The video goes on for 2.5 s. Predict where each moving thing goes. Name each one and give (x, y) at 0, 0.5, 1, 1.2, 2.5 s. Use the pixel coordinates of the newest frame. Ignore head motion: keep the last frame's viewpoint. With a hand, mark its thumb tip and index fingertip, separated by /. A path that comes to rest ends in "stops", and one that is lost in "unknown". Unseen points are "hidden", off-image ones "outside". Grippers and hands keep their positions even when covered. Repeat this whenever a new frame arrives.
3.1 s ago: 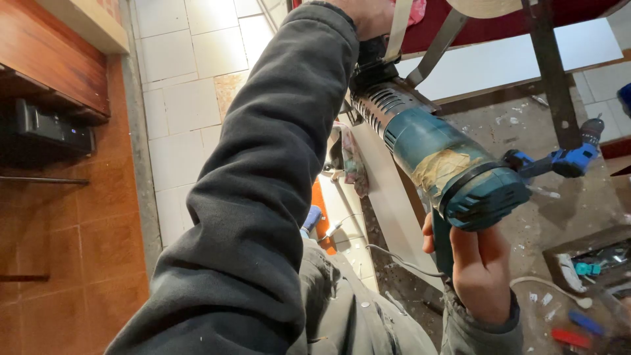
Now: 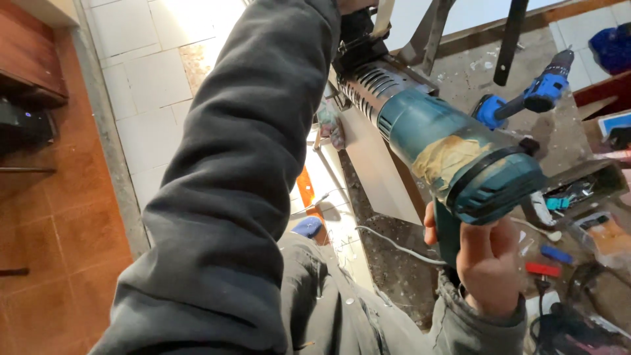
teal heat-gun edge bander with tape roll: (406, 116) (411, 132) (417, 130) (422, 133) (441, 142)
right hand: (475, 200)/(441, 205) (477, 222)/(444, 220) (485, 226)/(451, 222) (491, 223)/(452, 220) (505, 229)/(468, 228)

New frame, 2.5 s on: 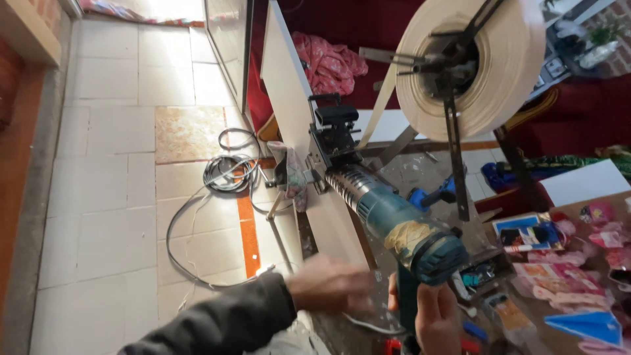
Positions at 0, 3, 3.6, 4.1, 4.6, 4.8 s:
teal heat-gun edge bander with tape roll: (380, 205) (367, 222) (372, 231) (376, 237) (384, 248) (385, 251)
left hand: (365, 314)/(365, 288) (371, 151)/(354, 134) (376, 159)/(357, 138) (376, 162)/(359, 142) (387, 164)/(364, 148) (385, 164)/(365, 149)

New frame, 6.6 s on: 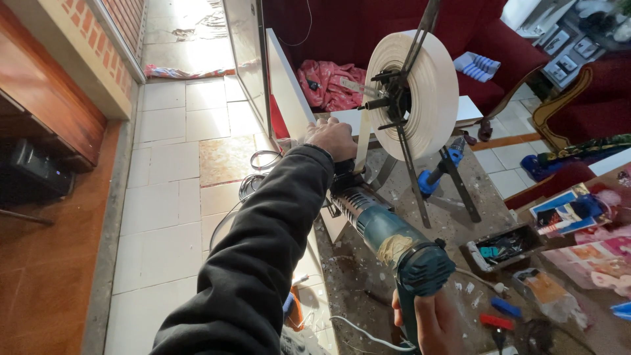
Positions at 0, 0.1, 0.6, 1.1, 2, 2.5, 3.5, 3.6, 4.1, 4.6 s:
teal heat-gun edge bander with tape roll: (375, 221) (375, 222) (374, 224) (366, 225) (373, 226) (376, 228) (381, 237) (377, 238) (366, 248) (405, 330)
left hand: (369, 149)/(346, 137) (369, 148)/(346, 136) (364, 149)/(347, 138) (354, 151)/(343, 136) (364, 154)/(350, 144) (367, 148)/(354, 146) (362, 165)/(362, 163) (362, 160)/(358, 159) (373, 184)/(369, 173) (391, 255)/(392, 246)
right hand: (426, 283)/(403, 288) (428, 285)/(405, 290) (423, 291)/(403, 296) (417, 297)/(398, 294) (428, 294)/(404, 309) (430, 296)/(406, 307) (437, 314)/(415, 314) (429, 314)/(411, 319) outside/(441, 335) outside

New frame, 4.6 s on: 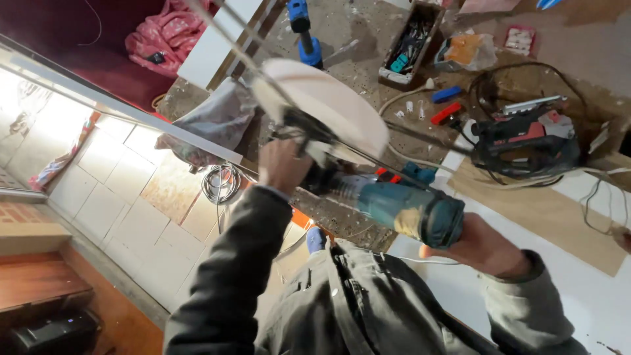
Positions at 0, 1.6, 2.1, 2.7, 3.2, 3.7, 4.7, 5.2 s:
teal heat-gun edge bander with tape roll: (367, 195) (324, 107) stops
small teal edge band cutter: (417, 176) (417, 176) (410, 191) (401, 209) (289, 138) (265, 140) (264, 156) (290, 168)
left hand: (310, 152)/(304, 144) (254, 167)/(217, 137) (240, 161)/(231, 141) (234, 168)/(211, 137) (175, 142)/(161, 118) (161, 139)/(136, 102) (206, 156)/(204, 114) (232, 166)/(220, 142)
right hand: (428, 254)/(419, 233) (394, 167)/(408, 151) unknown

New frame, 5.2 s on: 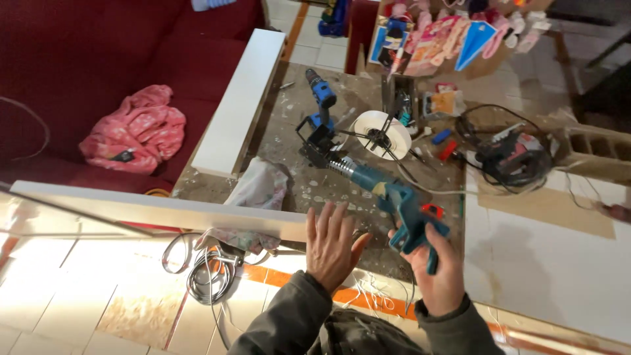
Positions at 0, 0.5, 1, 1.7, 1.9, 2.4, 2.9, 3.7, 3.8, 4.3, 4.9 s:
small teal edge band cutter: (410, 222) (413, 249) (186, 306) (90, 291) (88, 269) (119, 243) (123, 238) (139, 226) (140, 226) (121, 223) (125, 218)
left hand: (367, 234)/(351, 215) (348, 241)/(338, 229) (172, 342)/(145, 291) (71, 287)/(77, 279) (77, 261)/(92, 257) (119, 246)/(127, 248) (118, 240)/(128, 242) (112, 223)/(124, 225) (113, 222)/(125, 226) (99, 214)/(123, 222) (122, 194)/(134, 201)
right hand: (432, 229)/(417, 213) (423, 251)/(416, 229) (183, 316)/(183, 282) (49, 321)/(62, 275) (77, 304)/(62, 272) (88, 243)/(76, 230) (85, 233)/(77, 223) (59, 227)/(51, 216) (36, 233)/(26, 223) (109, 222)/(115, 213) (116, 222)/(115, 209)

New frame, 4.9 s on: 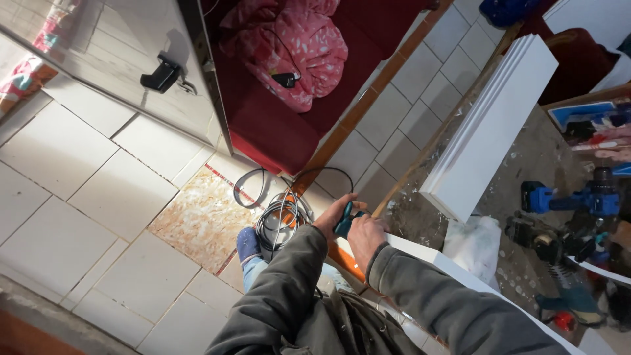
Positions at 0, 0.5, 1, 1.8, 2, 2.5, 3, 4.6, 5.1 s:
small teal edge band cutter: (346, 220) (323, 235) (344, 312) outside outside outside outside hidden hidden
left hand: (355, 193)/(365, 208) (293, 181)/(289, 183) (349, 211)/(359, 222) (316, 209)/(320, 220) (309, 232)/(310, 243) (377, 296)/(368, 294) (372, 300)/(384, 300) (422, 291)/(415, 281) (374, 294)/(382, 274)
right hand: (366, 242)/(370, 227) (332, 246)/(335, 235) (353, 327)/(360, 318) outside outside outside outside unknown

